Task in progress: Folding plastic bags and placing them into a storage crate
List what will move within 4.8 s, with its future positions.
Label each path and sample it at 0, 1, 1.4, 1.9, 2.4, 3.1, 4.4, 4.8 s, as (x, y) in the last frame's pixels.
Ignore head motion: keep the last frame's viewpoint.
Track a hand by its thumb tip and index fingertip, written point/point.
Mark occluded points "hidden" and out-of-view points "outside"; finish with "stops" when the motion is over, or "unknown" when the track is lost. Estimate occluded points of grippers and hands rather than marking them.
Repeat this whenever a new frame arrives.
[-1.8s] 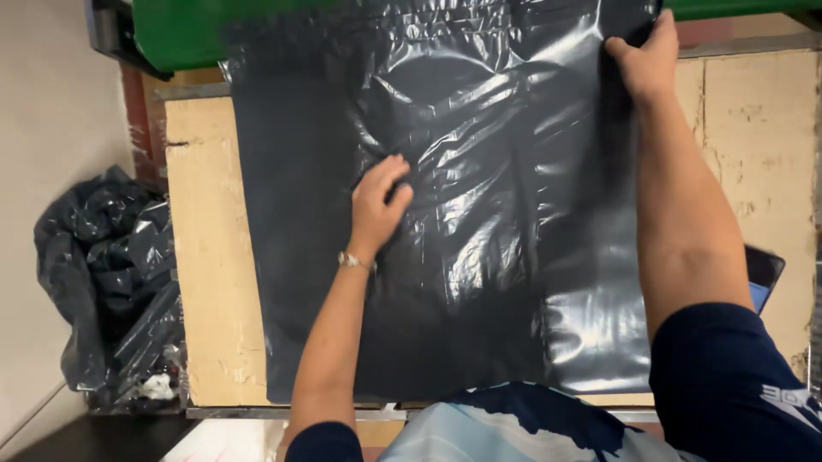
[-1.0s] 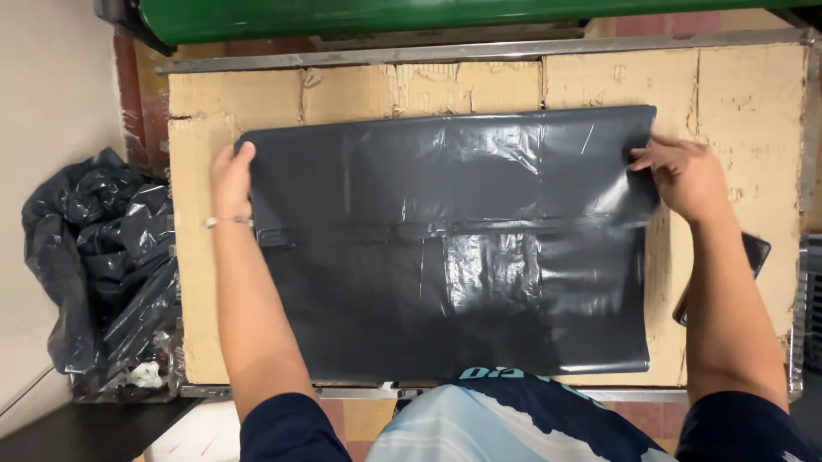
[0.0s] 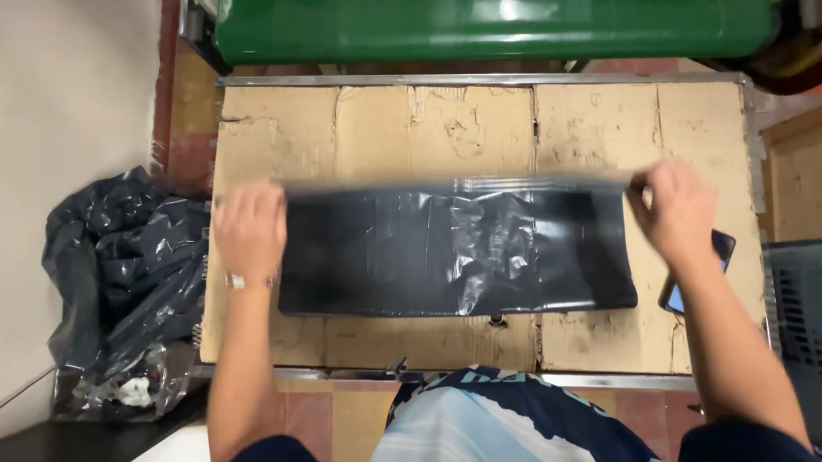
black plastic bag: (456, 249) (458, 263) (451, 267) (454, 260) (456, 276) (518, 256) (566, 299) (701, 285)
left hand: (284, 197)/(281, 191) (403, 299)/(382, 265) (452, 257)/(451, 221) (373, 299)/(351, 257) (399, 360)/(385, 353) (428, 248)/(426, 248) (531, 281)/(525, 267) (592, 291)/(593, 278)
right hand: (629, 189)/(634, 183) (503, 296)/(518, 259) (448, 258)/(466, 217) (546, 218)/(585, 185) (412, 352)/(408, 320) (525, 332)/(518, 315) (595, 336)/(599, 316) (773, 336)/(755, 302)

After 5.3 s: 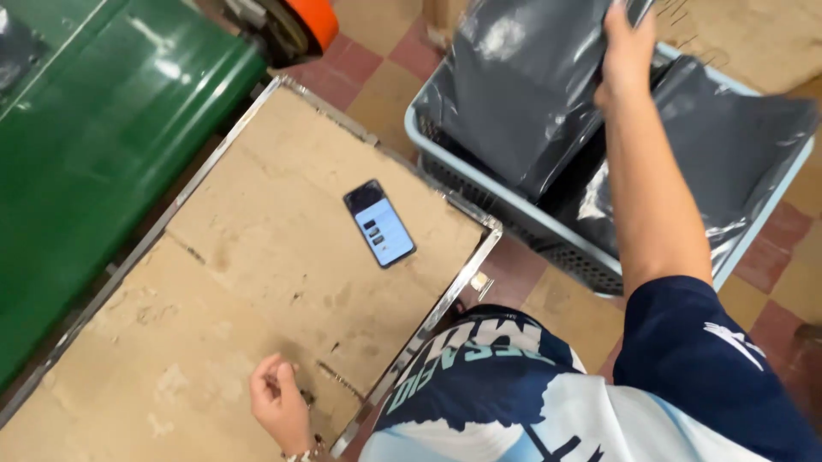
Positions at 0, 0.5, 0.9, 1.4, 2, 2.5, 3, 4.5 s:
black plastic bag: (533, 83) (544, 99) (549, 90) (541, 107) (528, 117) (528, 117) (528, 117) hidden
left hand: (281, 366)/(278, 358) (415, 268)/(415, 261) (562, 220)/(539, 180) (568, 228)/(549, 189) (282, 367)/(257, 370) (256, 386)/(229, 402) (257, 385)/(229, 401) (248, 412)/(222, 414)
right hand: (604, 28)/(604, 25) (614, 69)/(618, 69) (530, 108)/(542, 52) (516, 125)/(522, 71) (404, 246)/(402, 200) (392, 261)/(391, 210) (392, 261)/(386, 210) (285, 363)/(262, 332)

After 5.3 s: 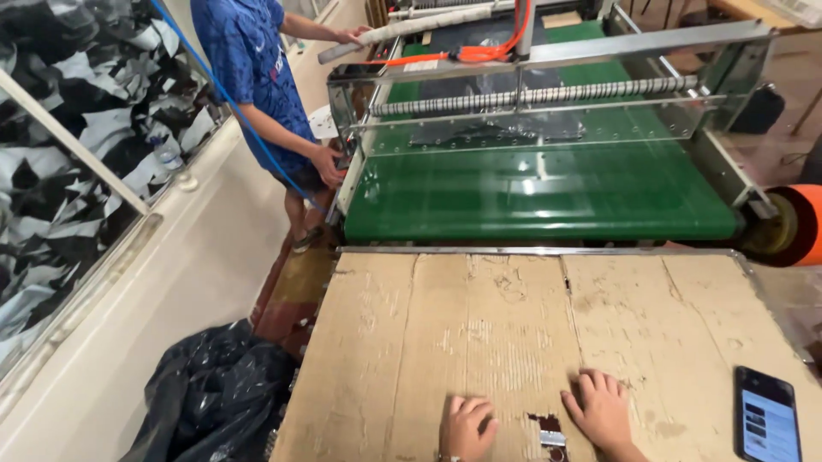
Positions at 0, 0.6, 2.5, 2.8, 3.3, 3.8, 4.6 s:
black plastic bag: (485, 103) (485, 103) (483, 333) (475, 315) (508, 297) (503, 296) (501, 307)
right hand: (562, 393)/(576, 381) (561, 387)/(577, 380) (679, 421)/(678, 410) (726, 391)/(707, 378) (663, 401)/(680, 402) (678, 388)/(687, 404) (694, 417)/(703, 439)

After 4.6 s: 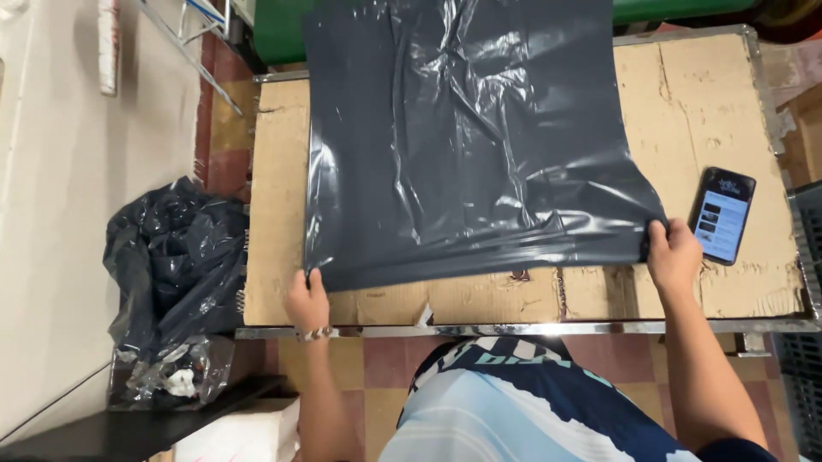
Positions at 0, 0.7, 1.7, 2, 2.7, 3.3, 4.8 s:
black plastic bag: (469, 135) (476, 149) (470, 142) (463, 139) (470, 152) (465, 174) (450, 222)
left hand: (315, 271)/(312, 287) (395, 263)/(376, 234) (439, 130)/(430, 96) (402, 104)/(390, 89) (340, 140)/(348, 136) (361, 120)/(346, 103) (350, 300)/(346, 293)
right hand: (656, 224)/(659, 242) (562, 253)/(575, 221) (465, 125)/(469, 93) (565, 54)/(600, 31) (606, 91)/(600, 89) (582, 90)/(570, 77) (595, 285)/(601, 270)

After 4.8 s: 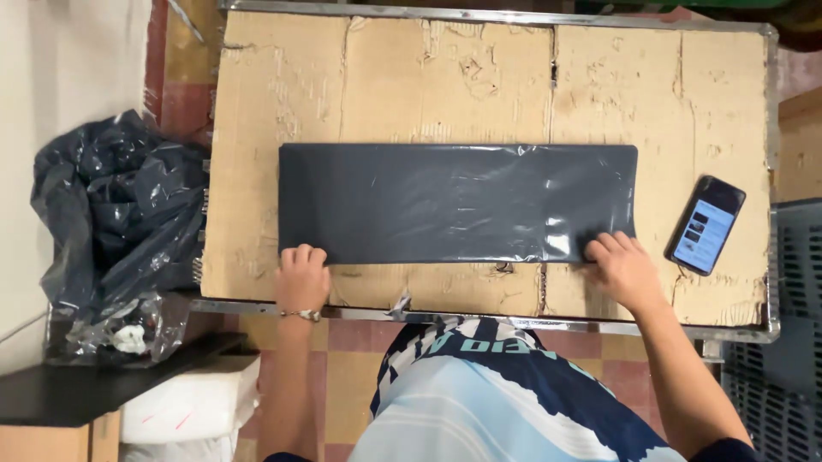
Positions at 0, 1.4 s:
black plastic bag: (456, 203) (478, 203)
left hand: (327, 267)/(323, 260) (383, 226)/(356, 184)
right hand: (581, 270)/(590, 256) (541, 176)/(576, 142)

